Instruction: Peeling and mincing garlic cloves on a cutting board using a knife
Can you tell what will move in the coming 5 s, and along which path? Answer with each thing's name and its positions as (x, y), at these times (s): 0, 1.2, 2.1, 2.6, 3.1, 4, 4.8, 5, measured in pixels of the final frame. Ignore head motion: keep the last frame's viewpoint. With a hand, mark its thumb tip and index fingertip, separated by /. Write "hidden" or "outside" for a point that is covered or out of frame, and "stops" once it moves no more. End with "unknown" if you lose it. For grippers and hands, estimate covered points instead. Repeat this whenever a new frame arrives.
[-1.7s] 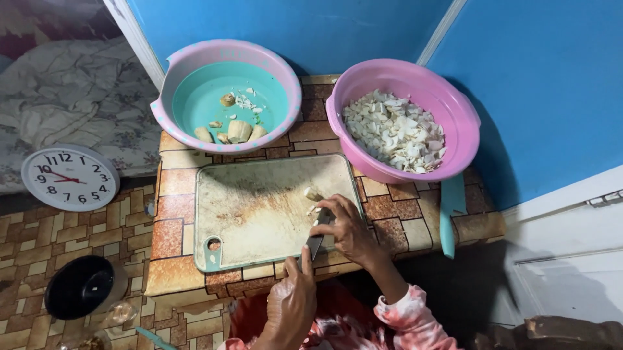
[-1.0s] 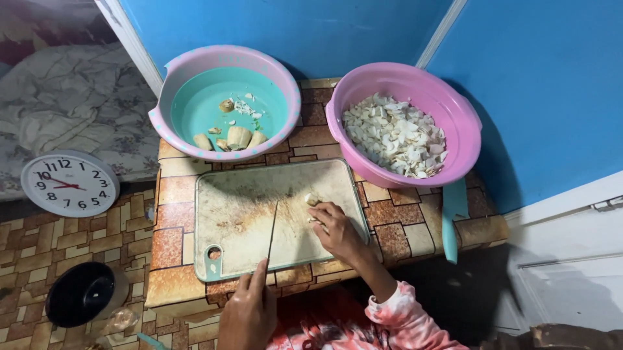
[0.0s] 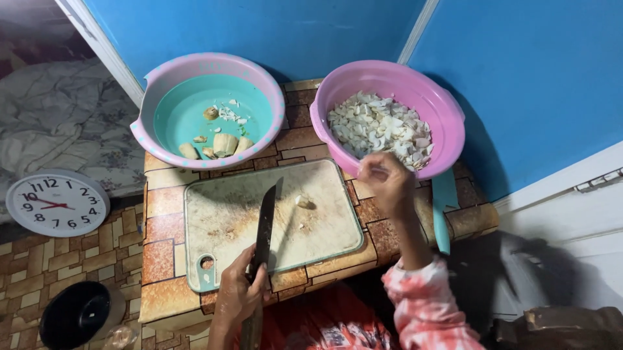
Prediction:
large kitchen knife: (262, 243) (267, 246) (292, 239) (294, 226) (297, 211) (295, 230) stops
left hand: (264, 263)/(266, 244) (277, 271)/(276, 267) (285, 281)/(284, 269) (293, 265)/(287, 249) (299, 244)/(293, 233) (290, 270)/(289, 255) (288, 277)/(297, 267) (294, 272)/(296, 262)
right hand: (364, 165)/(365, 166) (302, 207)/(298, 197) (301, 201)/(304, 202) (306, 203)/(307, 203) (305, 205)/(305, 204) (304, 204)/(306, 202) stops

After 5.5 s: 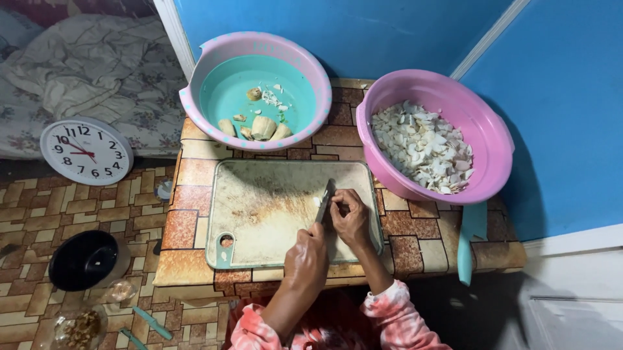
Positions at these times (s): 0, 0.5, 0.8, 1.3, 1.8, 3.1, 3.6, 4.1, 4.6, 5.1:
large kitchen knife: (321, 213) (318, 234) (318, 235) (316, 223) (315, 236) (318, 235) (319, 215) (318, 235) (320, 222) (314, 221)
left hand: (314, 248)/(315, 237) (305, 271)/(307, 255) (308, 275)/(306, 256) (299, 261)/(308, 245) (304, 271)/(302, 260) (307, 269)/(309, 260) (310, 256)/(312, 237) (305, 274)/(311, 263) (312, 261)/(312, 244) (302, 257)/(309, 244)

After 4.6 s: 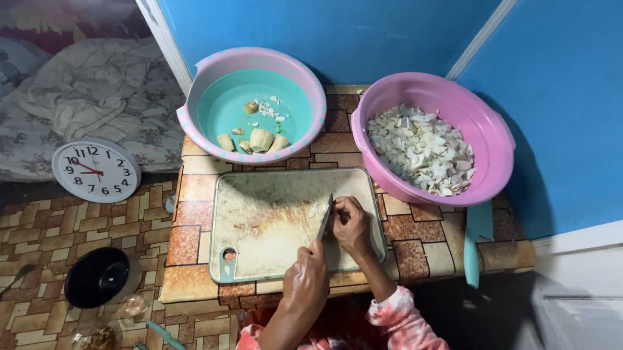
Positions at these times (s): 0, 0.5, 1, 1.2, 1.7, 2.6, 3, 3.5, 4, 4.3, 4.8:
left hand: (316, 270)/(314, 253) (305, 267)/(310, 253) (309, 279)/(312, 264) (315, 267)/(314, 249) (305, 270)/(309, 253) (319, 256)/(314, 239) (306, 272)/(310, 250) (312, 276)/(312, 262) (315, 260)/(315, 244) (312, 274)/(314, 262) (323, 260)/(317, 238)

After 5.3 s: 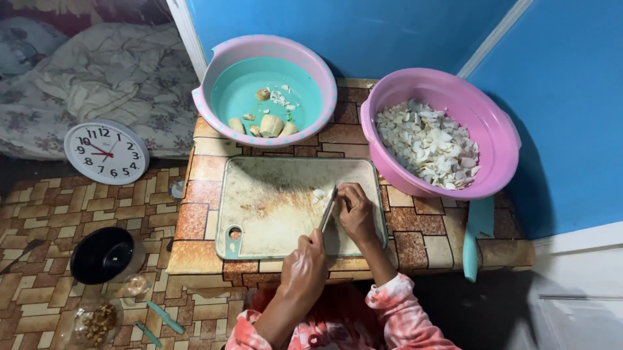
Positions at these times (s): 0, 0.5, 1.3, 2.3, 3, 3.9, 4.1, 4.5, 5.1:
large kitchen knife: (324, 221) (324, 216) (324, 223) (328, 201) (321, 221) (324, 222) (324, 218) (328, 205) (321, 221)
left hand: (307, 261)/(315, 241) (314, 250)/(315, 232) (306, 258)/(315, 252) (325, 233)/(321, 222) (310, 253)/(309, 240) (312, 256)/(313, 246) (316, 255)/(314, 235) (317, 242)/(318, 221) (307, 255)/(311, 246)

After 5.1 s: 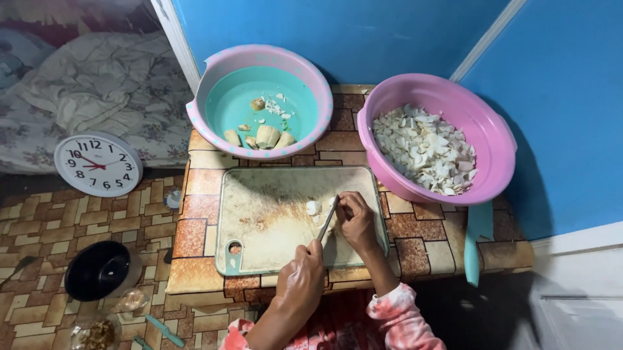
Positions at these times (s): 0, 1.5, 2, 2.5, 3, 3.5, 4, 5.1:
large kitchen knife: (322, 231) (327, 218) (323, 220) (328, 226) (324, 214) (325, 233) (328, 215) (327, 217)
left hand: (309, 267)/(313, 257) (316, 256)/(318, 237) (305, 258)/(316, 244) (316, 264)/(318, 250) (308, 254)/(318, 234) (311, 265)/(316, 259) (322, 247)/(319, 227) (320, 252)/(319, 236)

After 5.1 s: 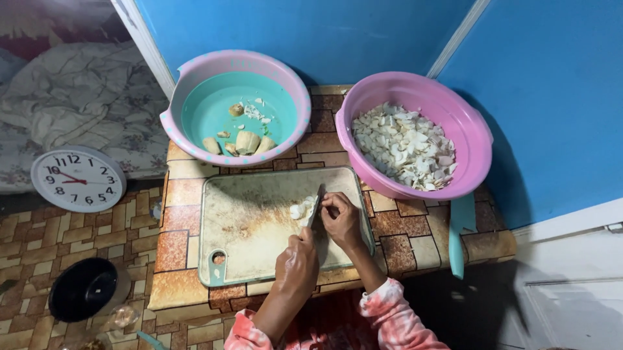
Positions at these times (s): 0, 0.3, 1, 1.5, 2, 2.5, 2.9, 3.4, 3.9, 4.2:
large kitchen knife: (311, 219) (308, 221) (309, 236) (311, 234) (314, 217) (309, 233) (312, 224) (302, 228) (308, 233) (310, 221)
left hand: (306, 254)/(304, 238) (296, 258)/(303, 245) (294, 271)/(299, 249) (307, 272)/(302, 251) (307, 248)/(306, 236) (297, 273)/(303, 261) (305, 264)/(304, 243) (287, 265)/(297, 254) (298, 268)/(299, 252) (304, 260)/(302, 235)

